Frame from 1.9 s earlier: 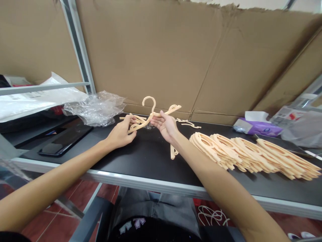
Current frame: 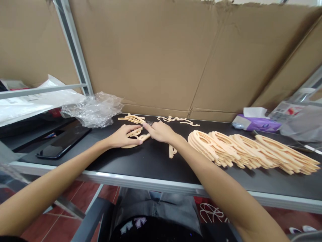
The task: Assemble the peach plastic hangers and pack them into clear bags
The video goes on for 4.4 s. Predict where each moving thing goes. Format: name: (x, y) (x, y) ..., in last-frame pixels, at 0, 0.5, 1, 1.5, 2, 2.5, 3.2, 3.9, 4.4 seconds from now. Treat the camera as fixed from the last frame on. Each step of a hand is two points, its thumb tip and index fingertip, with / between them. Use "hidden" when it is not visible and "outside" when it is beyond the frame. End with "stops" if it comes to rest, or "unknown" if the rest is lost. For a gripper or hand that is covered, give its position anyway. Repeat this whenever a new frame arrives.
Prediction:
peach folding hanger: (139, 135) (140, 134) (145, 133) (146, 132) (144, 135) (148, 136) (146, 134) (157, 134) (173, 142)
left hand: (142, 142)/(143, 127) (136, 140)/(144, 127) (137, 138)/(135, 138) (139, 140)/(143, 140) (143, 136)/(142, 128) (139, 138)/(140, 135) (140, 139)/(137, 139) stops
right hand: (141, 123)/(151, 137) (142, 125)/(140, 129) (147, 124)/(151, 131) (142, 138)/(150, 127) (150, 121)/(150, 128) (147, 129)/(149, 127) (144, 144)/(147, 123) (156, 141)/(158, 122) (172, 145)/(178, 137)

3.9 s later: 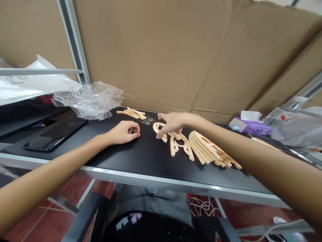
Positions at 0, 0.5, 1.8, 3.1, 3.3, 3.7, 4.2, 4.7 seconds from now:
peach folding hanger: (160, 130) (177, 140) (184, 142) stops
peach hanger hook: (168, 115) (168, 115) (168, 115) hidden hidden hidden (162, 116) (158, 105)
left hand: (140, 135)/(137, 135) (140, 135)/(137, 136) (171, 152)/(172, 151) (176, 161)/(171, 154) (176, 161)/(171, 154) (177, 156)/(167, 154) (137, 122)/(142, 121) (140, 122)/(142, 119)
right hand: (158, 138)/(159, 119) (174, 142)/(179, 135) (180, 133)/(177, 134) (140, 117)/(138, 114) (141, 118)/(139, 117) (168, 119)/(167, 120) (166, 120)/(164, 123) (161, 106)/(158, 105)

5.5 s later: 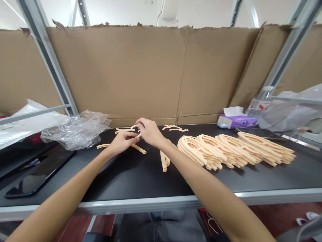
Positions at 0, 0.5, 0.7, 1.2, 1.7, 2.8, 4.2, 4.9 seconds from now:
peach hanger hook: (135, 128) (125, 127) (126, 128) (123, 135) (124, 144) (125, 147) stops
peach hanger arm: (137, 147) (131, 144) (131, 144) (138, 146) (140, 142) (143, 145) stops
left hand: (140, 139)/(141, 139) (133, 135)/(132, 132) (134, 138)/(133, 135) (128, 145)/(128, 144) (131, 151)/(129, 149) (132, 149)/(131, 148) (133, 152)/(134, 152) (132, 153)/(132, 153)
right hand: (139, 122)/(135, 124) (136, 147)/(136, 148) (133, 144)/(132, 142) (134, 145)/(134, 146) (138, 141)/(135, 144) (141, 145)/(139, 148) (142, 144)/(139, 149) (139, 146)/(138, 150)

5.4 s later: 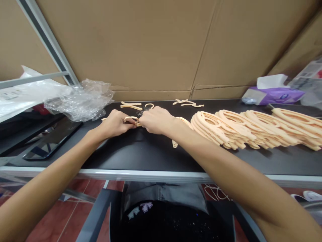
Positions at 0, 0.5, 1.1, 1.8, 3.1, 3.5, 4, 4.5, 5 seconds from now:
peach hanger hook: (131, 120) (136, 109) (139, 99) (116, 89) (138, 113) (138, 110) (131, 102) (132, 108) (132, 115)
peach hanger arm: (116, 121) (125, 128) (125, 128) (125, 128) (121, 119) (117, 117) (119, 114) stops
peach hanger arm: (148, 122) (150, 113) (151, 104) (135, 109) (148, 121) (151, 118) (150, 114) (151, 117) (155, 110)
left hand: (134, 126)/(135, 127) (124, 117)/(130, 113) (133, 111)/(132, 107) (124, 102)/(124, 101) (131, 122)/(134, 122) (134, 121)/(134, 120) (133, 115)/(131, 114) (133, 116)/(133, 115) (132, 116)/(134, 116)
right hand: (143, 124)/(141, 125) (147, 116)/(145, 117) (143, 109)/(138, 111) (138, 110)/(134, 108) (148, 119)/(148, 120) (153, 118)/(148, 120) (150, 114)/(145, 117) (140, 119)/(142, 119) (144, 115)/(146, 116)

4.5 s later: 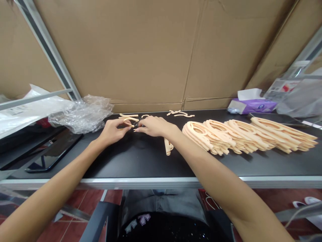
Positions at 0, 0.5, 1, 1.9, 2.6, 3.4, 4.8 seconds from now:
peach hanger hook: (130, 120) (130, 126) (129, 129) (131, 132) (130, 121) (129, 129) (132, 132)
peach hanger arm: (147, 128) (150, 121) (150, 120) (148, 121) (145, 126) (149, 120) (147, 123)
left hand: (131, 127)/(131, 126) (130, 128)/(132, 127) (133, 130)/(134, 130) (133, 132)/(135, 133) (132, 128)/(132, 131) (134, 132)/(135, 132) (135, 134)/(135, 136)
right hand: (137, 130)/(140, 129) (141, 126)/(143, 126) (143, 125)/(143, 127) (143, 126)/(141, 130) (137, 131)/(139, 135) (144, 124)/(142, 128) (140, 128)/(142, 132)

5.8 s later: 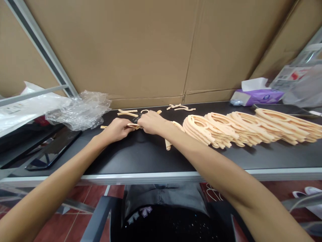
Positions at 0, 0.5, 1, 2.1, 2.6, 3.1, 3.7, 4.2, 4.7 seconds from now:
peach hanger hook: (133, 125) (131, 121) (127, 115) (125, 112) (129, 115) (129, 119) (128, 125) (117, 117) (106, 119)
peach hanger arm: (116, 127) (116, 129) (115, 126) (114, 129) (115, 130) (113, 134) (110, 136) (106, 134) (95, 141)
peach hanger arm: (150, 119) (150, 121) (148, 122) (145, 126) (147, 127) (148, 131) (147, 137) (141, 135) (132, 132)
small peach hanger clip: (185, 109) (185, 109) (185, 109) (185, 109) (185, 109) (185, 109) (185, 109) (175, 111) (140, 109)
left hand: (135, 128)/(135, 131) (134, 128)/(135, 127) (133, 126)/(134, 124) (126, 121)/(128, 118) (127, 123)/(129, 117) (141, 129)/(146, 125) (146, 136)/(150, 137) (141, 135)/(143, 137) (135, 132)/(135, 133)
right hand: (143, 125)/(141, 127) (142, 125)/(140, 127) (141, 123)/(140, 127) (152, 118)/(148, 118) (161, 111)/(160, 110) (181, 110)/(180, 109) (179, 111)/(178, 112) (170, 109)/(169, 109) (140, 104)/(139, 101)

